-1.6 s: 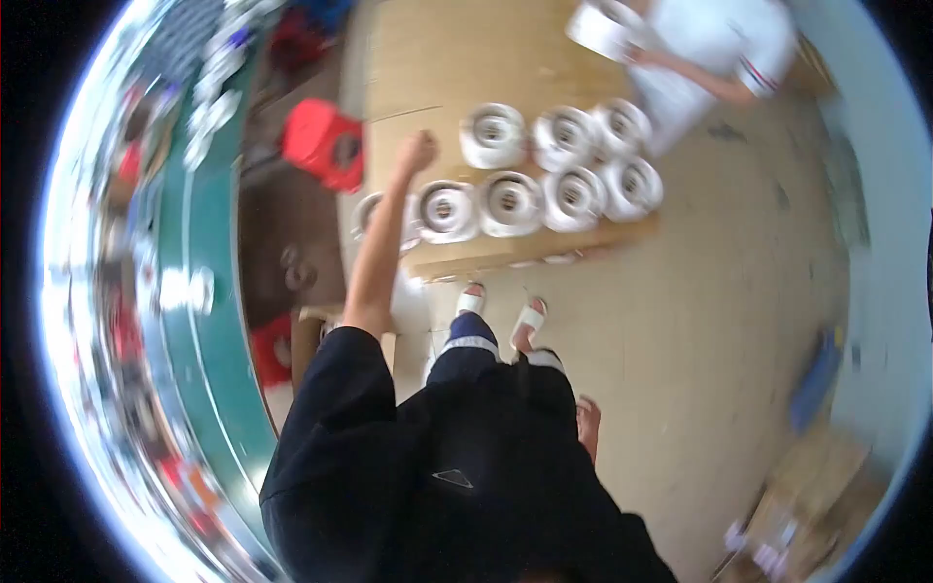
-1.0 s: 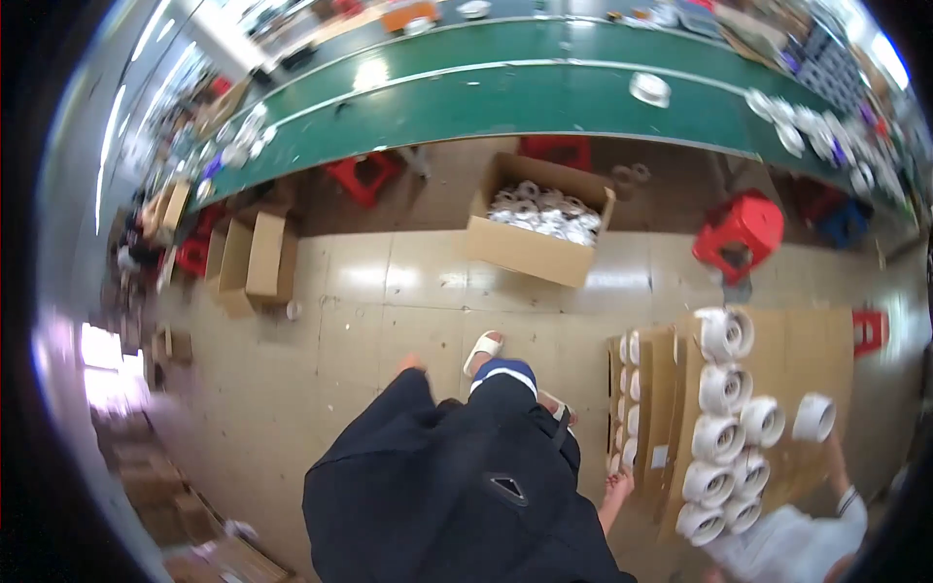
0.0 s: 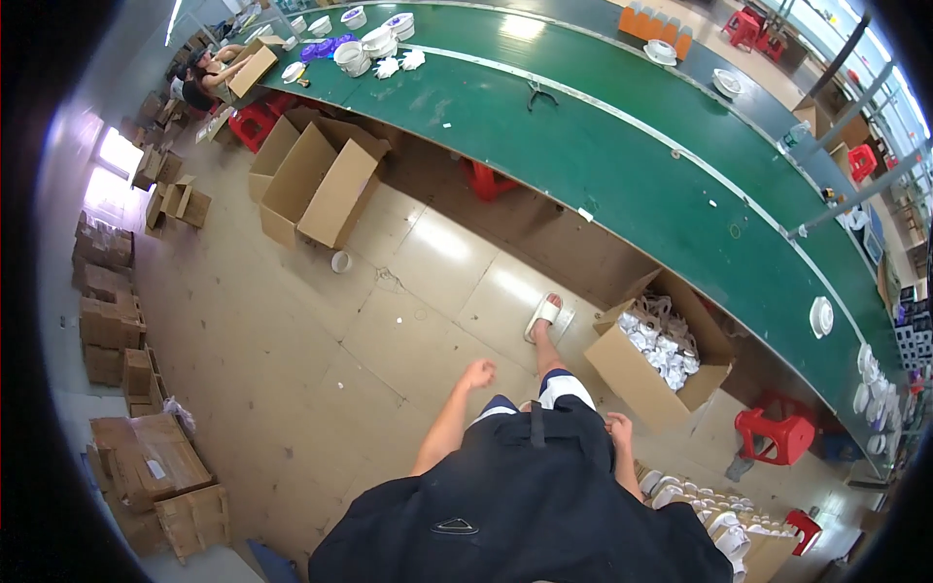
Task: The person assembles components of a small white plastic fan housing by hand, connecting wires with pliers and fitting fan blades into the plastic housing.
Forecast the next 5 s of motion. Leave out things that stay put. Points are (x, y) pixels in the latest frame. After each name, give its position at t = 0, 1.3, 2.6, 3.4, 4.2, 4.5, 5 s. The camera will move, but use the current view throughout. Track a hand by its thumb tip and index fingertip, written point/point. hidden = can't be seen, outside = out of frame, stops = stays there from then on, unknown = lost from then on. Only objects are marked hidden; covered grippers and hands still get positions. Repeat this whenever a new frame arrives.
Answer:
white fan housing with motor and purple base: (399, 25) (399, 25) (430, 51) (447, 108) (473, 110) (473, 110) (465, 119)
white fan blade: hidden hidden hidden (444, 103) (453, 94) (483, 222) hidden
left hand: (490, 371)/(493, 369) (349, 95)/(347, 105) (422, 53)/(416, 54) (429, 112)/(440, 91) (439, 104)/(464, 83) (454, 123)/(478, 110) (449, 135)/(470, 121)
right hand: (614, 426)/(606, 414) (488, 195)/(486, 192) (451, 196)/(454, 194) (463, 109)/(472, 115) (474, 112)/(490, 115) (491, 220)/(504, 232) (526, 254)/(517, 258)

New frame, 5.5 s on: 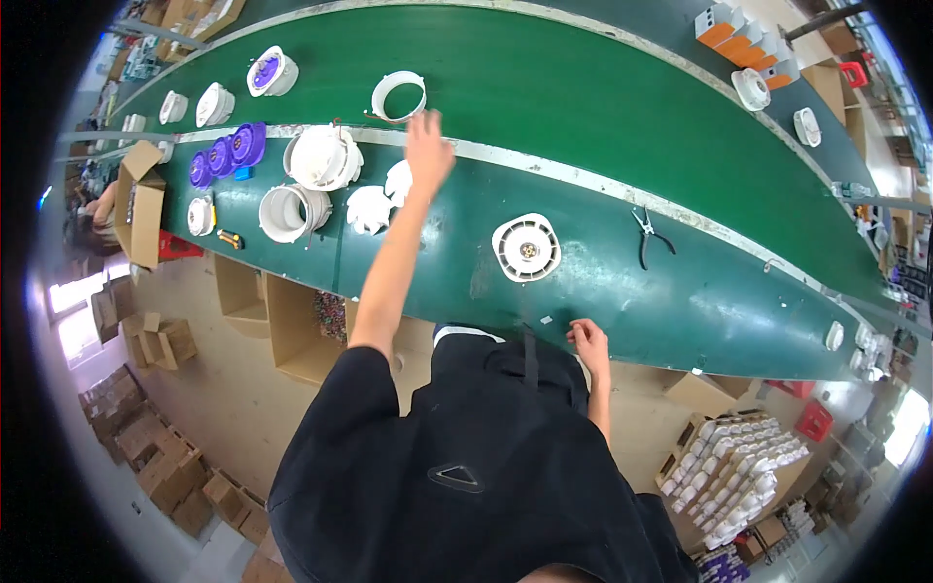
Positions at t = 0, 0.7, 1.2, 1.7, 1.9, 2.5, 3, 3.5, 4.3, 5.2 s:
white fan housing with motor and purple base: (526, 248) (526, 248) (526, 245) (518, 246) (519, 248) (516, 250) (510, 252) (501, 283) (532, 253) (519, 262)
white plastic ring with red wire: (398, 96) (528, 285) (520, 248) (504, 242) (510, 249) (467, 260) (461, 267) (511, 256) (402, 261) (465, 265)
left hand: (447, 144)/(440, 121) (505, 252)/(507, 251) (520, 262)/(514, 215) (510, 272)/(512, 213) (515, 282)/(525, 227) (493, 292)/(477, 234) (451, 296)/(473, 263) (513, 286)/(504, 248) (411, 255)/(415, 232) (490, 287)/(464, 228)
right hand: (576, 325)/(570, 325) (550, 275)/(550, 262) (540, 250)/(549, 235) (537, 269)/(537, 252) (538, 270)/(533, 256) (518, 312)/(507, 303) (514, 243)/(517, 226) (514, 309)/(522, 312) (550, 284)/(551, 285) (492, 310)/(494, 312)

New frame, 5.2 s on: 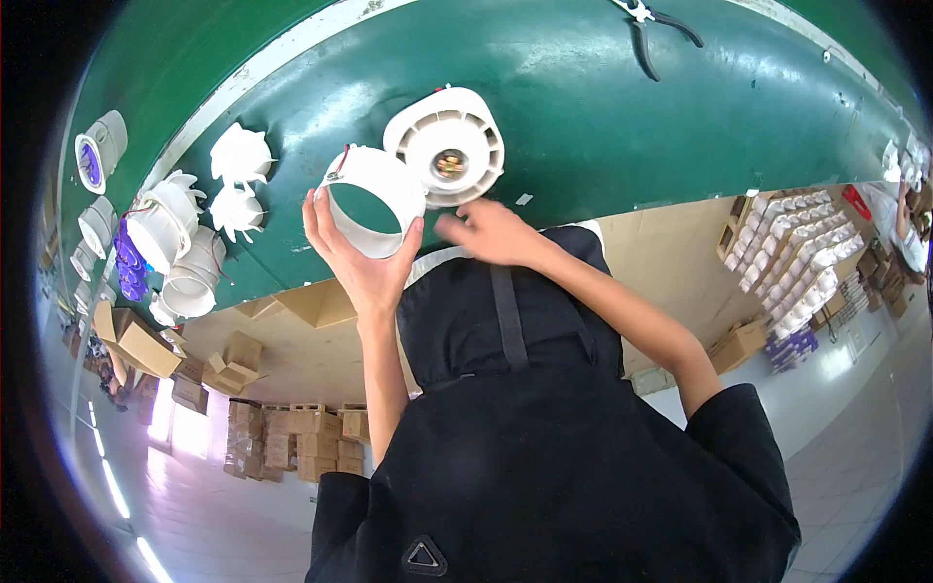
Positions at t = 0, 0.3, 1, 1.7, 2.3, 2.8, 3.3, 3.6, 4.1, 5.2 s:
white fan housing with motor and purple base: (445, 144) (445, 144) (445, 144) (445, 144) (443, 147) (439, 147) (480, 144) (480, 140) (482, 144) (491, 150)
white plastic ring with red wire: (373, 201) (413, 187) (438, 168) (437, 169) (436, 172) (430, 173) (480, 170) (473, 163) (469, 166) (474, 173)
left hand: (416, 224)/(322, 190) (446, 217)/(388, 163) (458, 196)/(439, 138) (461, 197)/(434, 138) (468, 197)/(423, 142) (467, 193)/(418, 144) (507, 191)/(485, 137) (497, 189)/(484, 135) (491, 194)/(482, 138) (478, 199)/(460, 151)
right hand: (447, 223)/(455, 210) (462, 233)/(473, 233) (495, 190)/(494, 198) (495, 191)/(491, 196) (496, 190)/(492, 197) (495, 189)/(490, 196) (556, 151)/(544, 145) (539, 154)/(528, 149) (541, 155)/(530, 155) (539, 152)/(528, 146)

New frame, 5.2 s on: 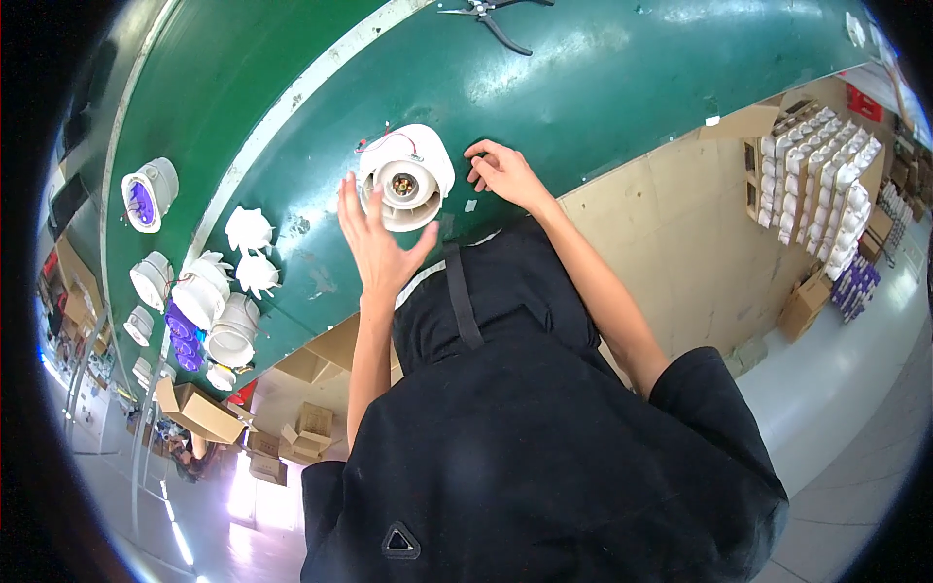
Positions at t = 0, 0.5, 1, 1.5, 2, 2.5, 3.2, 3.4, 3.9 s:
white fan housing with motor and purple base: (408, 169) (454, 151) (659, 53) (719, 42) stops
white plastic ring with red wire: (401, 191) (453, 169) (676, 61) (736, 43) stops
white fan housing with motor and purple base: (146, 198) (146, 198) (146, 198) (146, 198) (162, 187) (336, 227) (389, 204) (387, 195) (384, 180)
white plastic ring with red wire: hidden hidden hidden hidden (193, 137) (385, 241) (459, 222) stops
white fan blade: hidden hidden hidden hidden (201, 137) (381, 183) (617, 211) (742, 155) hidden
left hand: (418, 213)/(378, 177) (405, 194)/(411, 161) (621, 85)/(626, 62) (209, 144)/(183, 138) (203, 170)/(187, 172) (358, 217)/(338, 192) (330, 198)/(350, 162) unknown
right hand: (475, 160)/(468, 159) (499, 151)/(504, 165) (686, 94)/(673, 91) (586, 177)/(577, 183) (457, 178)/(451, 154) (366, 194)/(360, 158) (640, 198)/(621, 190) (762, 172)/(748, 171) (566, 151)/(556, 143)

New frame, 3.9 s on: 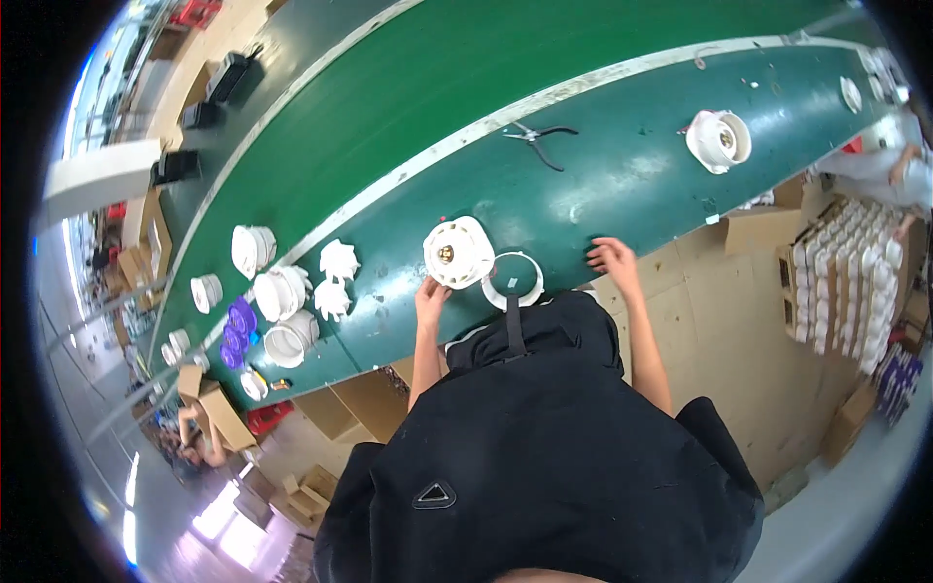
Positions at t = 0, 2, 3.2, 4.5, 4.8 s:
white fan housing with motor and purple base: (458, 252) (485, 246) stops
white plastic ring with red wire: (513, 280) (446, 250) hidden (404, 309) (434, 335)
open cardboard box of white fan blades: (764, 222) (764, 222) (738, 249) (617, 305) (587, 294)
left hand: (443, 281)/(441, 271) (448, 275)/(432, 211) (501, 215)/(460, 155) (404, 335)/(362, 283) (443, 360)/(401, 302)
right hand: (601, 247)/(594, 242) (680, 278)/(685, 273) (682, 212)/(698, 211) (534, 289)/(534, 287) (532, 333)/(530, 331)

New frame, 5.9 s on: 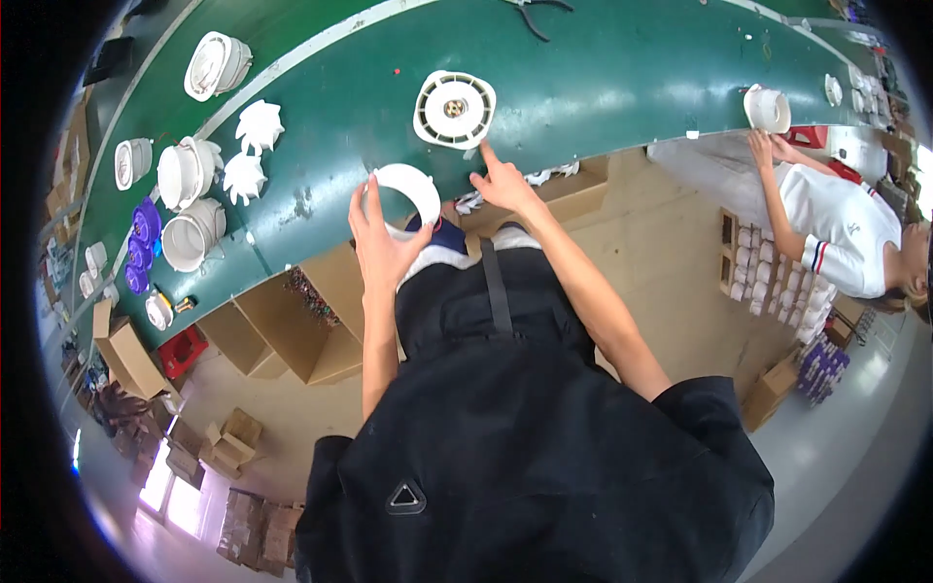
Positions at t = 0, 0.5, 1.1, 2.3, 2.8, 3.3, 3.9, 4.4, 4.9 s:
white fan housing with motor and purple base: (453, 109) (451, 108) (425, 150) (439, 138) (455, 164) (529, 192) (540, 210) (538, 227) (544, 214)
white plastic ring with red wire: (401, 201) (384, 197) (370, 182) (384, 152) (407, 166) (310, 217) (332, 221) (455, 229) (406, 205)
left hand: (424, 224)/(369, 173) (400, 220)/(350, 170) (347, 185)/(354, 167) (360, 151)/(377, 128) (382, 166)/(411, 124) (254, 247)/(307, 156) (280, 257)/(320, 155) (452, 283)/(429, 187) (333, 205)/(415, 172)
right hand: (473, 168)/(483, 146) (480, 97)/(478, 84) (477, 137)/(481, 126) (478, 116)/(474, 130) (476, 148)/(473, 133) (585, 179)/(551, 153) (599, 206)/(570, 173) (561, 263)/(534, 187) (581, 228)/(552, 180)

